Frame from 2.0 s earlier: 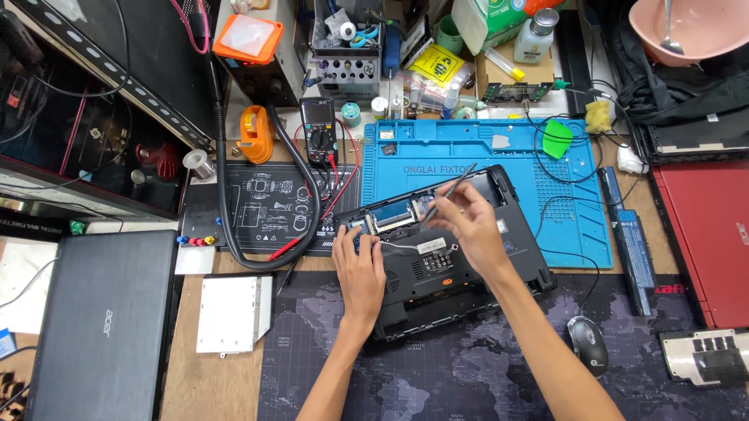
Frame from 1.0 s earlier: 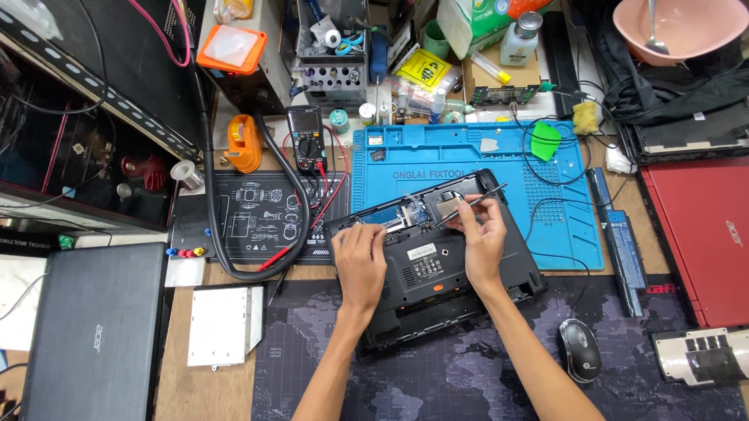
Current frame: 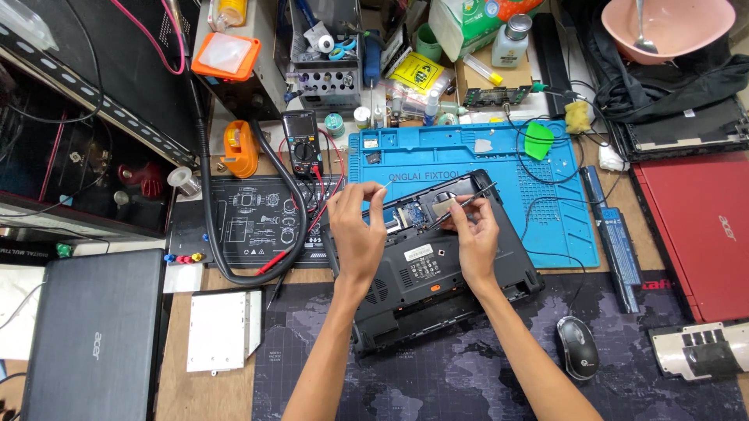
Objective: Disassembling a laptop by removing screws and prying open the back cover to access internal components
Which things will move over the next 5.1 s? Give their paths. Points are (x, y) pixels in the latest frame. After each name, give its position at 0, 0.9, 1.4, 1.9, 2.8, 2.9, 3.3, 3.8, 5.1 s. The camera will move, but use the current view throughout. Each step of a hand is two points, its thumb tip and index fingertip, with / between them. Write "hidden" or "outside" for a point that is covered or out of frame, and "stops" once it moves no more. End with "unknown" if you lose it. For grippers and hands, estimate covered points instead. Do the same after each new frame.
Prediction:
metal tweezers: (463, 203) (468, 204) (468, 202) (469, 216) (469, 211) (470, 210) (467, 204) (441, 180) (360, 65)
thin white antenna cable: (382, 188) (400, 198) (403, 207) stops
left hand: (380, 190)/(385, 192) (387, 201)/(392, 200) (392, 218)/(382, 207) (393, 220)/(381, 206) (394, 220)/(382, 207) (394, 220)/(382, 207) (391, 219)/(381, 209) (388, 219)/(379, 210) (384, 220)/(377, 207)
right hand: (456, 205)/(459, 200) (462, 205)/(463, 196) (470, 206)/(471, 197) (459, 212)/(457, 206) (459, 207)/(453, 203) (463, 207)/(455, 202) (466, 202)/(459, 196) (464, 169)/(455, 170) (328, 79)/(329, 75)

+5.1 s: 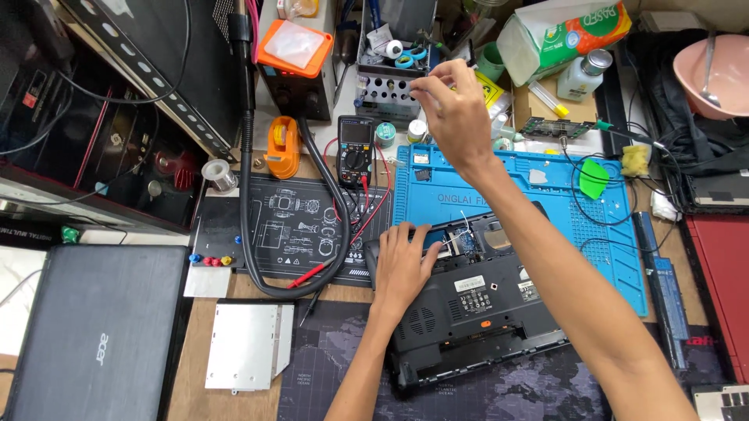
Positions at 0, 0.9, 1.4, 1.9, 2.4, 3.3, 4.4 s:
black laptop base: (480, 292) (480, 292) (480, 292) (480, 292) (470, 287) (470, 283) (506, 283)
left hand: (437, 244)/(428, 228) (438, 244)/(428, 227) (438, 245)/(427, 230) (405, 250)/(407, 240) (386, 305)/(373, 277) (368, 269)/(364, 258) (409, 278)/(401, 240)
right hand: (412, 90)/(414, 86) (405, 100)/(410, 93) (451, 136)/(447, 130) (539, 267)/(548, 253) (546, 278)/(559, 265) (566, 281)/(571, 286) (606, 277)/(607, 269)

